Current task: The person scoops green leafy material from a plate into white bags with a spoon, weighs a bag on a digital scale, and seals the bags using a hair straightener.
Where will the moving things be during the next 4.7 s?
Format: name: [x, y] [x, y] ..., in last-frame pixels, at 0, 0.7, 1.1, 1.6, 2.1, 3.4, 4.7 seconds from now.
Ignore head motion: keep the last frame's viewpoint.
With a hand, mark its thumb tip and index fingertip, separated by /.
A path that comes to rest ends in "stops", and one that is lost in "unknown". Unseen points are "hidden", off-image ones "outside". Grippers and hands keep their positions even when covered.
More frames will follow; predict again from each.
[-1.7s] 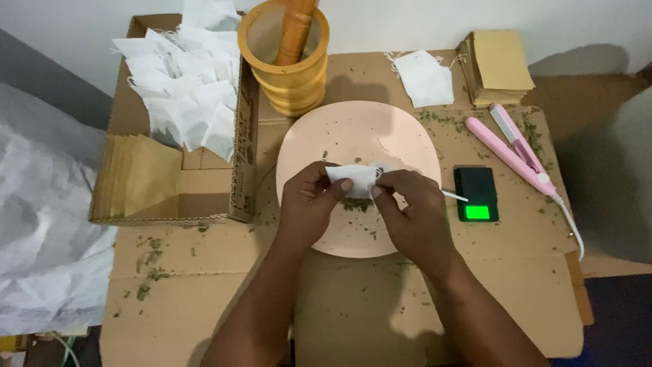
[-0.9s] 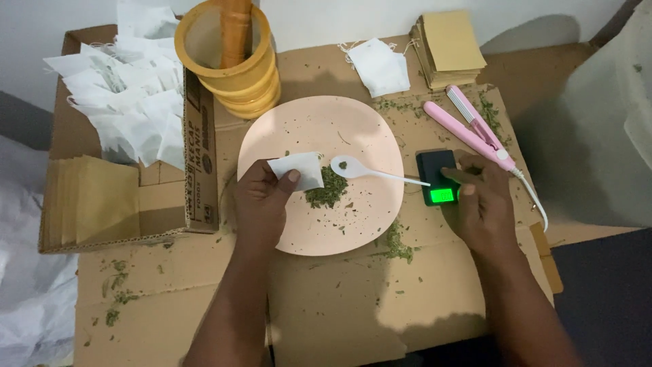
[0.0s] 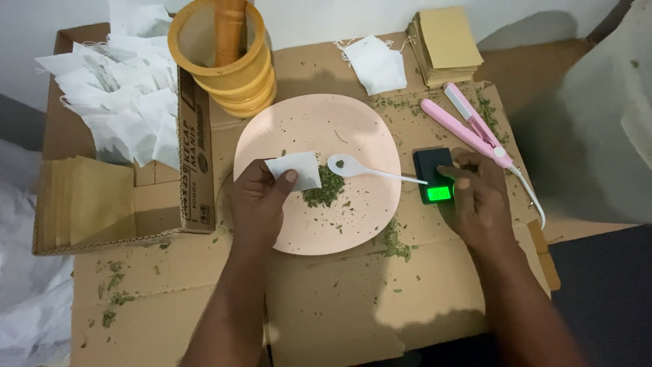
white tea bag: [296, 170] [297, 170] [296, 171] [297, 170] [297, 171] [299, 173] [441, 155]
left hand: [288, 172]/[287, 168] [284, 176]/[282, 173] [288, 175]/[286, 172] [286, 176]/[284, 173] [286, 176]/[285, 171] [291, 176]/[289, 168] [316, 191]/[317, 176]
right hand: [463, 179]/[440, 169] [471, 179]/[439, 166] [495, 182]/[459, 165] [488, 178]/[465, 164] [492, 182]/[458, 183] [374, 236]/[378, 208] [456, 167]/[474, 140]

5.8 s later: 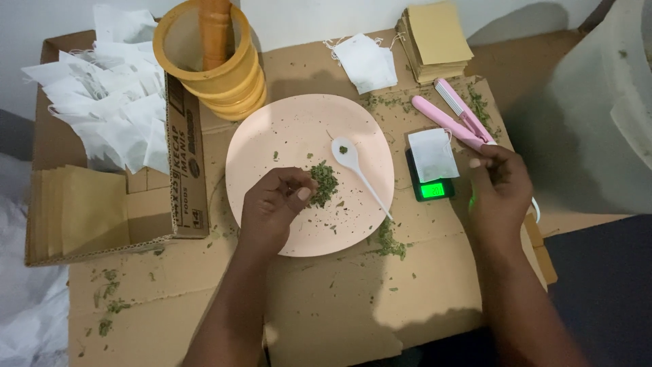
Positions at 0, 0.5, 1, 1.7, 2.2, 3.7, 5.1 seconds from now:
white tea bag: [433, 155] [433, 155] [433, 155] [433, 155] [433, 155] [400, 153] [281, 167]
white plastic spoon: [358, 172] [358, 172] [358, 172] [358, 172] [358, 172] [358, 172] [348, 157]
left hand: [305, 190]/[308, 176] [304, 191]/[306, 178] [304, 191]/[306, 178] [304, 192]/[307, 179] [306, 191]/[308, 178] [318, 194]/[317, 174] [259, 167]/[265, 166]
right hand: [476, 164]/[480, 149] [475, 163]/[477, 151] [475, 163]/[476, 149] [474, 161]/[477, 149] [465, 161]/[467, 148] [430, 169]/[443, 153] [368, 174]/[365, 164]

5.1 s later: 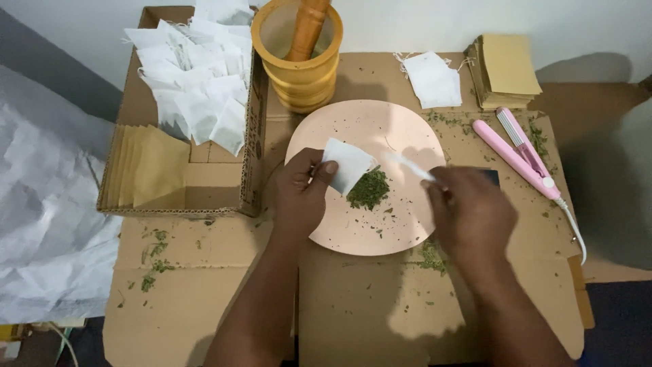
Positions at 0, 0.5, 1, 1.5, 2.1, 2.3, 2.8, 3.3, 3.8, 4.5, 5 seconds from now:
white tea bag: [347, 165] [363, 174] [366, 173] [375, 174] [376, 174] [376, 173] [374, 172] [359, 158] [329, 151] [328, 158] [329, 163]
white plastic spoon: [413, 167] [422, 162] [414, 170] [412, 175] [412, 176] [414, 174] [416, 172] [431, 161] [416, 184] [440, 185] [440, 185]
left hand: [329, 161]/[331, 161] [344, 174]/[347, 179] [349, 182]/[352, 150] [356, 186]/[352, 149] [356, 187]/[357, 157] [356, 186]/[357, 158] [354, 184]/[357, 161] [341, 174]/[337, 151] [331, 165]/[325, 144] [322, 155]/[325, 150] [327, 161]/[329, 154]
right hand: [428, 187]/[428, 177] [448, 164]/[444, 162] [433, 171]/[431, 173] [423, 176]/[424, 174] [422, 177]/[421, 171] [426, 179]/[425, 172] [425, 179]/[425, 170] [452, 170]/[446, 172] [426, 193]/[429, 186] [518, 200]/[500, 184] [507, 198]/[488, 186]

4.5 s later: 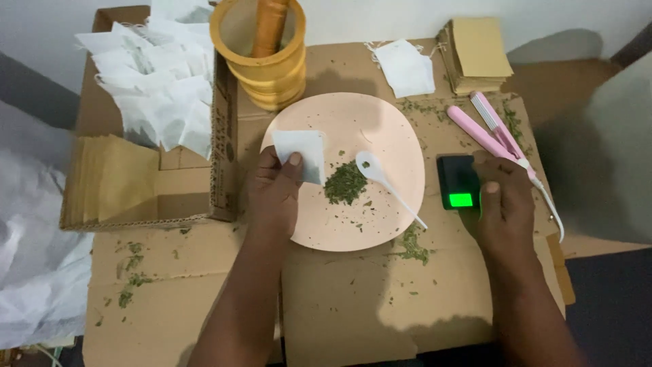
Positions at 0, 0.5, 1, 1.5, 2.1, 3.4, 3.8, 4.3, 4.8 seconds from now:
white tea bag: [302, 155] [304, 160] [306, 161] [307, 160] [307, 162] [332, 181] [431, 161] [467, 167] [463, 168]
left hand: [294, 153]/[297, 147] [299, 159]/[302, 151] [301, 159]/[302, 153] [304, 155]/[305, 148] [304, 158]/[306, 153] [329, 180]/[332, 172] stops
right hand: [492, 184]/[475, 169] [483, 183]/[465, 172] [475, 185]/[465, 173] [518, 181]/[477, 167] [485, 194]/[489, 171] [353, 194]/[355, 164] [442, 177]/[454, 158] [481, 182]/[489, 159] [493, 169]/[497, 159]

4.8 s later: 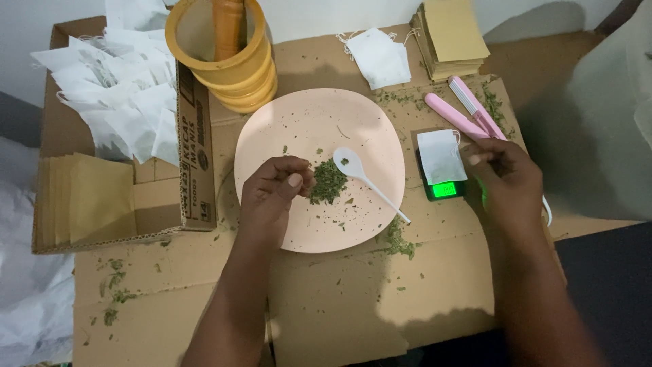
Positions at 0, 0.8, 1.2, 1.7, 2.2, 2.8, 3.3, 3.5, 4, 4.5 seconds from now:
white tea bag: [441, 156] [441, 156] [441, 156] [441, 156] [441, 156] [441, 156] [441, 159] [441, 159] [364, 171] [316, 174]
left hand: [298, 177]/[305, 167] [298, 176]/[304, 168] [299, 177]/[306, 168] [300, 177]/[305, 168] [299, 176]/[305, 169] [297, 176]/[304, 168] [297, 175]/[302, 167] [297, 175]/[304, 168] [325, 193]/[326, 168] [301, 172]/[305, 165]
right hand: [471, 155]/[475, 145] [487, 155]/[484, 147] [486, 157]/[485, 148] [487, 157]/[485, 148] [486, 158]/[483, 148] [486, 159]/[485, 148] [444, 136]/[432, 126] [444, 134]/[440, 128] [386, 155]/[384, 146] [401, 130]/[399, 112]

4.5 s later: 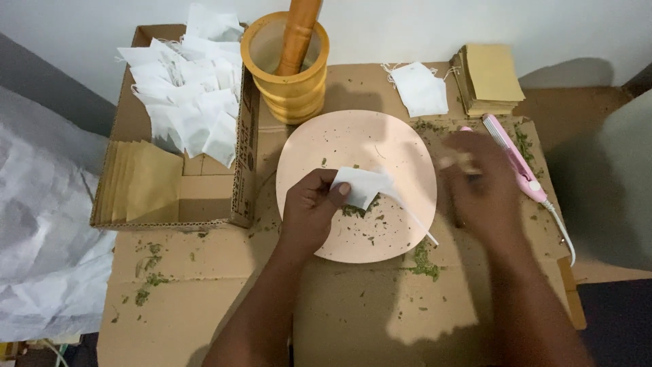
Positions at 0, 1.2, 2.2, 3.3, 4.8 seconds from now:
pink hair straightener: [511, 159] [409, 195] [393, 196] stops
left hand: [346, 184]/[349, 179] [348, 190]/[352, 184] [354, 194]/[357, 188] [349, 190]/[351, 179] [355, 201]/[352, 178]
right hand: [446, 158]/[446, 141] [426, 222]/[433, 172] [406, 207]/[409, 182] [401, 206]/[403, 183] [400, 207]/[402, 185]

